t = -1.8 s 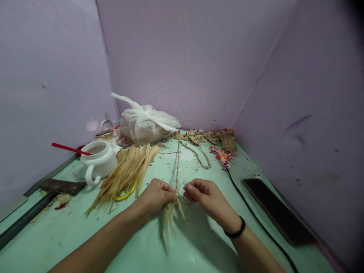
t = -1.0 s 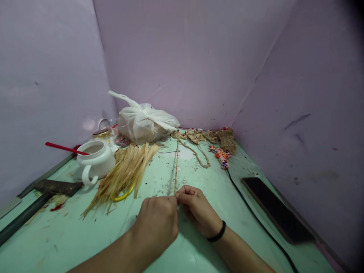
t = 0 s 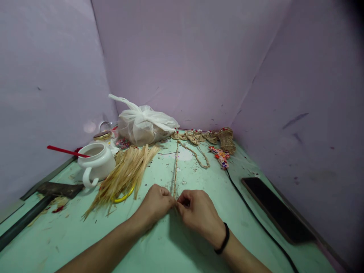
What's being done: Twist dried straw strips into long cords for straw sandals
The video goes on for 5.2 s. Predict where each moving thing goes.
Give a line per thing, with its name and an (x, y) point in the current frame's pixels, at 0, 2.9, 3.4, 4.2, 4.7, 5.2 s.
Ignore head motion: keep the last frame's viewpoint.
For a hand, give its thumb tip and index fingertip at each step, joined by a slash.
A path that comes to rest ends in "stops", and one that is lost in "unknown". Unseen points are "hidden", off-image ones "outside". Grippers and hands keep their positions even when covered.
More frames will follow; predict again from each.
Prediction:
twisted straw cord: (176, 163) (183, 156) (178, 152) (167, 144) (200, 147) (202, 148)
right hand: (178, 205)/(178, 210) (173, 132)/(175, 135) unknown

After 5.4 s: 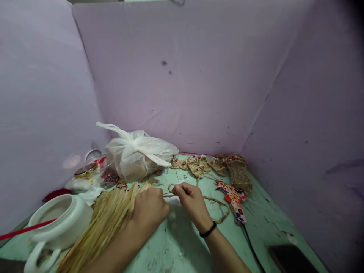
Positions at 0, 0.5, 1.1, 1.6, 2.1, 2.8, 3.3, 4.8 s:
twisted straw cord: (207, 199) (205, 197) (208, 197) (203, 192) (205, 193) (207, 195) (210, 196) (185, 196)
left hand: (159, 200)/(159, 200) (160, 189)/(163, 192) (175, 195)/(176, 200) (175, 177)/(177, 179) (173, 177)/(174, 177) (174, 179)/(174, 178) (174, 182)/(174, 183) (177, 178)/(171, 178)
right hand: (175, 186)/(172, 194) (169, 195)/(168, 197) (180, 187)/(177, 187) (180, 172)/(179, 171) (179, 172)/(178, 170) (181, 176)/(178, 174) (183, 179)/(177, 169) (184, 174)/(180, 174)

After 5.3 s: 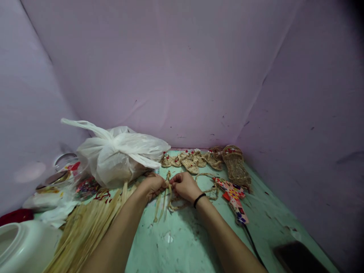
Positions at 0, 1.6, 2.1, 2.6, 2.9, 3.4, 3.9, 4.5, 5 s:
twisted straw cord: (179, 206) (177, 201) (177, 201) (199, 194) (178, 200) stops
right hand: (174, 186)/(169, 185) (170, 183)/(169, 187) (172, 184)/(173, 189) (169, 189)/(166, 191) (174, 181)/(172, 183) (168, 184)/(167, 183) (168, 182)/(172, 184) (168, 179)/(169, 186) (174, 182)/(172, 185)

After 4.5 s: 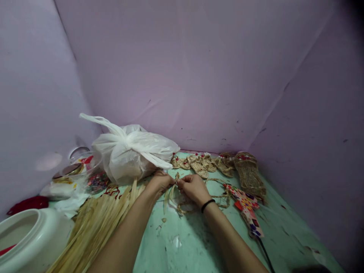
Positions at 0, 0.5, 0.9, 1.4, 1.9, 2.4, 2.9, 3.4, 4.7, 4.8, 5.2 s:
left hand: (175, 182)/(170, 181) (176, 183)/(174, 182) (176, 182)/(174, 182) (177, 183)/(172, 182) (177, 185)/(176, 189) (177, 185)/(174, 184) (174, 186)/(175, 186) (175, 185)/(177, 185) (176, 183)/(175, 184) (175, 185)/(173, 185) (176, 188)/(175, 188)

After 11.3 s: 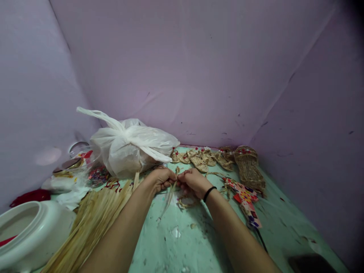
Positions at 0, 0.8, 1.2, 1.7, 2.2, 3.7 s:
dried straw strip: hidden (127, 226) (145, 229) (137, 228) (148, 208) (199, 224)
left hand: (176, 179)/(173, 179) (137, 181)/(132, 184) (142, 183)/(143, 185) (145, 182)/(145, 183) (164, 186)/(168, 188) (183, 179)/(177, 183)

